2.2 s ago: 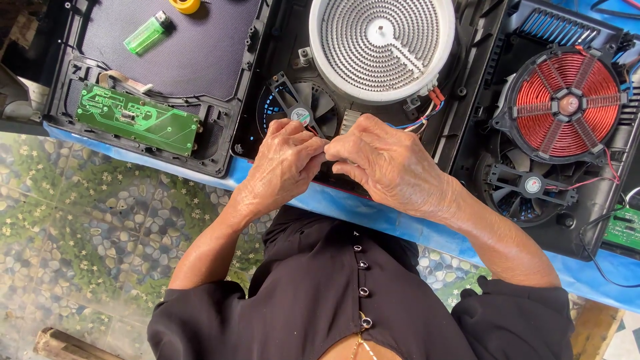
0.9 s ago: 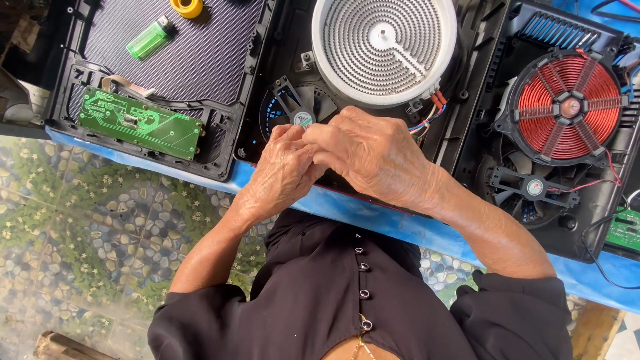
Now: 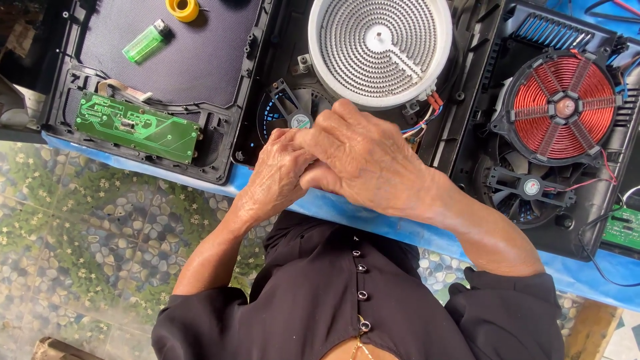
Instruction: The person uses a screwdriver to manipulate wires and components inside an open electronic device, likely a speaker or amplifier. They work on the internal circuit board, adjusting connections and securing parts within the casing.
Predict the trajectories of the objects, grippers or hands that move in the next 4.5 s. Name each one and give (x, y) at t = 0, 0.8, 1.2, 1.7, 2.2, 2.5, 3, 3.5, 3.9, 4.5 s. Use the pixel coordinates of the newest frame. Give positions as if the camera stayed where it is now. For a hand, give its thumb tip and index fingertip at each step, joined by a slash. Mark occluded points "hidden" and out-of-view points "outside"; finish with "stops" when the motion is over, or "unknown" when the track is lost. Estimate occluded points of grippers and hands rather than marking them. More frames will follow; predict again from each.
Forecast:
clear tester screwdriver with brass cap: hidden hidden (338, 164) (351, 210) (520, 209) outside outside outside (584, 188) (636, 158)
left hand: (314, 156)/(306, 169) (305, 159)/(306, 167) (323, 155)/(317, 159) (330, 159)/(329, 159) (331, 159)/(331, 166) (383, 180)/(382, 174) (455, 203)/(455, 198) (454, 209)/(454, 204) (457, 208)/(454, 202) (438, 192)/(439, 196)
right hand: (299, 169)/(307, 147) (306, 177)/(291, 156) (322, 172)/(312, 155) (339, 208)/(330, 197) (536, 223)/(538, 213) outside outside outside (619, 207)/(615, 199) outside

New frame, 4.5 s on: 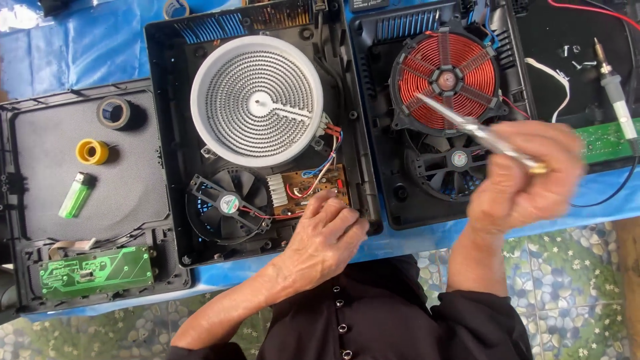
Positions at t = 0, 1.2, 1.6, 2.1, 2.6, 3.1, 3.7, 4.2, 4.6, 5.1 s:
clear tester screwdriver with brass cap: (482, 133) outside (509, 67) (519, 56) (520, 55) (384, 189) (363, 203) (358, 219) (338, 225) (301, 245)
left hand: (359, 221)/(363, 223) (418, 133)/(440, 86) (425, 136)/(420, 59) (432, 133)/(425, 58) (438, 104)/(435, 69) (315, 170)/(299, 175) (270, 206)/(266, 206) (319, 212)/(315, 215) (280, 203)/(284, 206) (263, 224)/(273, 220)
right hand: (507, 153)/(519, 145) (639, 98)/outside (500, 76)/(497, 73) (494, 62)/(505, 54) (504, 61)/(514, 54) (395, 191)/(389, 181) (363, 216)/(364, 198) (353, 228)/(354, 217) (337, 237)/(334, 222) (305, 257)/(297, 246)

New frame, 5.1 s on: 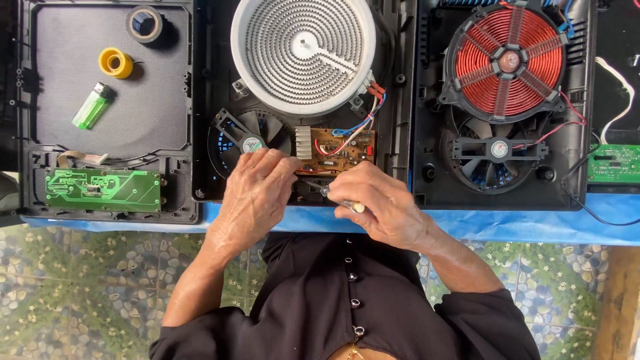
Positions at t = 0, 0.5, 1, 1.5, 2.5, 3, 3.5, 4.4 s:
clear tester screwdriver with brass cap: (332, 194) (320, 183) (320, 179) (297, 161) (287, 163) (285, 163) (279, 166) (276, 167)
left hand: (289, 171)/(299, 169) (277, 180)/(291, 178) (279, 179)/(290, 177) (305, 171)/(300, 167) (299, 160)/(286, 172) (298, 169)/(296, 160) stops
right hand: (334, 208)/(328, 194) (320, 197)/(319, 182) (317, 187)/(319, 174) (286, 169)/(303, 158) (277, 168)/(284, 155) (276, 172)/(278, 148) (280, 170)/(270, 159) (274, 175)/(261, 163)

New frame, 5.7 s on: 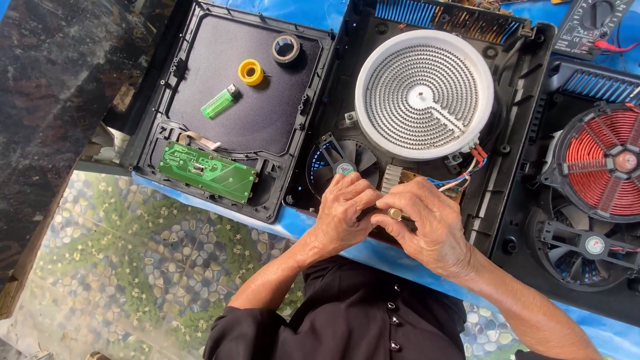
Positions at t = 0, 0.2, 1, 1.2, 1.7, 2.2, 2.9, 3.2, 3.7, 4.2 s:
clear tester screwdriver with brass cap: (388, 212) (388, 212) (392, 214) (395, 214) (399, 213) (397, 213) (398, 208) (399, 212) (413, 219) (428, 227)
left hand: (386, 204)/(379, 206) (386, 205)/(379, 205) (393, 208)/(379, 207) (392, 206)/(378, 207) (381, 199)/(375, 204) (377, 198)/(373, 204) (357, 196)/(370, 199) (364, 204)/(372, 203) (376, 199)/(371, 209) (380, 196)/(379, 200)
right hand: (373, 213)/(378, 203) (373, 213)/(377, 203) (381, 212)/(378, 207) (386, 212)/(382, 207) (393, 213)/(390, 206) (397, 215)/(395, 208) (390, 209)/(389, 202) (395, 211)/(395, 210) (410, 220)/(408, 215) (428, 227)/(426, 219)

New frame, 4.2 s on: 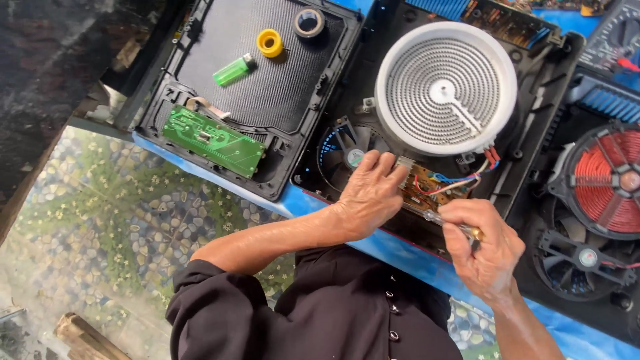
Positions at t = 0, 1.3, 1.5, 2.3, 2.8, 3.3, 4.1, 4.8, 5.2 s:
clear tester screwdriver with brass cap: (445, 222) (443, 220) (442, 218) (427, 213) (428, 211) (433, 212) (436, 215) (429, 215) (430, 215)
left hand: (392, 187)/(391, 191) (393, 181)/(399, 185) (393, 188)/(386, 198) (380, 192)/(374, 201) (384, 190)/(379, 196) (379, 195)/(378, 196) (379, 193)/(381, 196) (374, 195)/(385, 196) (364, 182)/(394, 180)
right hand: (446, 221)/(443, 214) (452, 217)/(448, 215) (447, 218)/(443, 212) (429, 219)/(426, 208) stops

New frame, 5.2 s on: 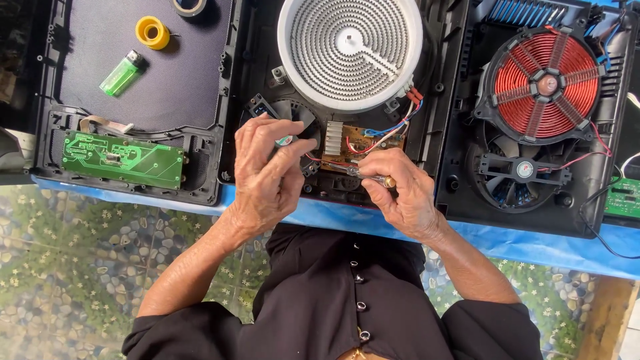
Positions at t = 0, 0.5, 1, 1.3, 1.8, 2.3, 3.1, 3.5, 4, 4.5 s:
clear tester screwdriver with brass cap: (362, 174) (362, 175) (365, 177) (363, 176) (348, 158) (308, 162) (302, 160) (307, 163) stops
left hand: (286, 160)/(314, 149) (306, 182)/(309, 179) (322, 189)/(321, 181) (314, 170)/(324, 165) (335, 156)/(336, 144) (308, 161)/(308, 150) (301, 159)/(299, 152) (305, 166)/(301, 156) (295, 167)/(292, 160) (299, 168)/(296, 158)
right hand: (363, 178)/(360, 169) (363, 178)/(360, 169) (364, 181)/(363, 172) (364, 179)/(361, 171) (347, 168)/(360, 141) (326, 159)/(331, 162) (318, 154)/(331, 161) (322, 157)/(331, 160) (314, 161)/(323, 158) (315, 161)/(315, 156)

